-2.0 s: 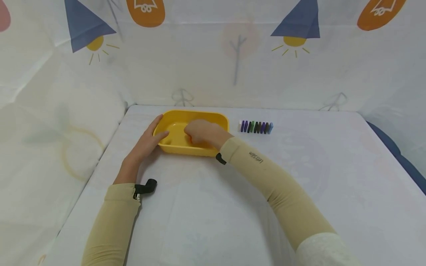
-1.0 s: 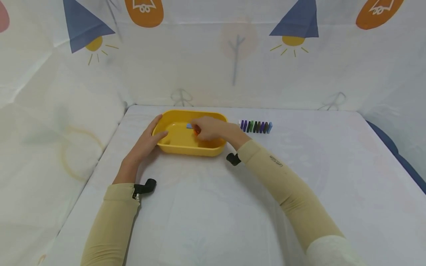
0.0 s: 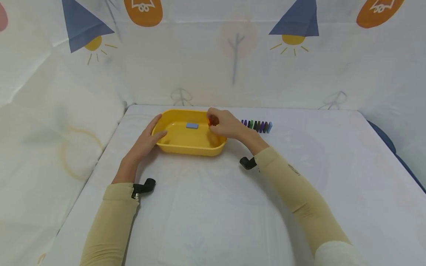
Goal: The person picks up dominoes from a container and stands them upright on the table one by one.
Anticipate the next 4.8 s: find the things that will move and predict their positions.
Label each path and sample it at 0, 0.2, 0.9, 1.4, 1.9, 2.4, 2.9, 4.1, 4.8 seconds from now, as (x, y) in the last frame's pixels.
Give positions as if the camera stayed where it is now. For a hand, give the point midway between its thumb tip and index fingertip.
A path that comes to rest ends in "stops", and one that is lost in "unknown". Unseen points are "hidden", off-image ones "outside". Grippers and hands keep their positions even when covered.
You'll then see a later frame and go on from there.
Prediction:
orange domino: (209, 123) (212, 121) (224, 117) (237, 115) (247, 114) (258, 113) (268, 114) (274, 125) (273, 127)
right hand: (209, 125) (212, 123) (224, 120) (238, 117) (248, 114) (260, 114) (271, 113) (277, 124) (276, 127)

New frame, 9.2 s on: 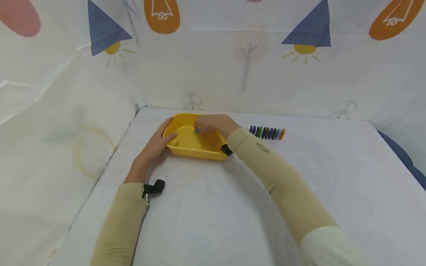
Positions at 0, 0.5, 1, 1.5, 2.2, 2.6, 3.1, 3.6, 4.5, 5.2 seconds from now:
light blue domino: (198, 131) hidden hidden hidden (203, 139) (206, 129) (215, 121) (229, 119) (260, 119) (281, 123)
right hand: (198, 132) (202, 138) (206, 138) (205, 141) (205, 141) (210, 132) (217, 124) (231, 122) (262, 119) (283, 123)

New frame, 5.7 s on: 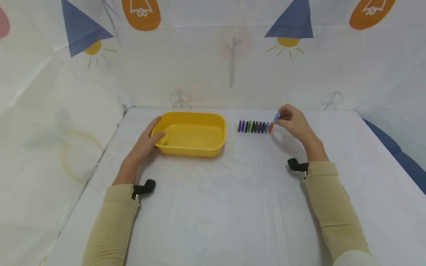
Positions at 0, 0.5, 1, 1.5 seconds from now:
light blue domino: (277, 117) (277, 122) (275, 127) hidden
right hand: (280, 117) (280, 121) (278, 127) unknown

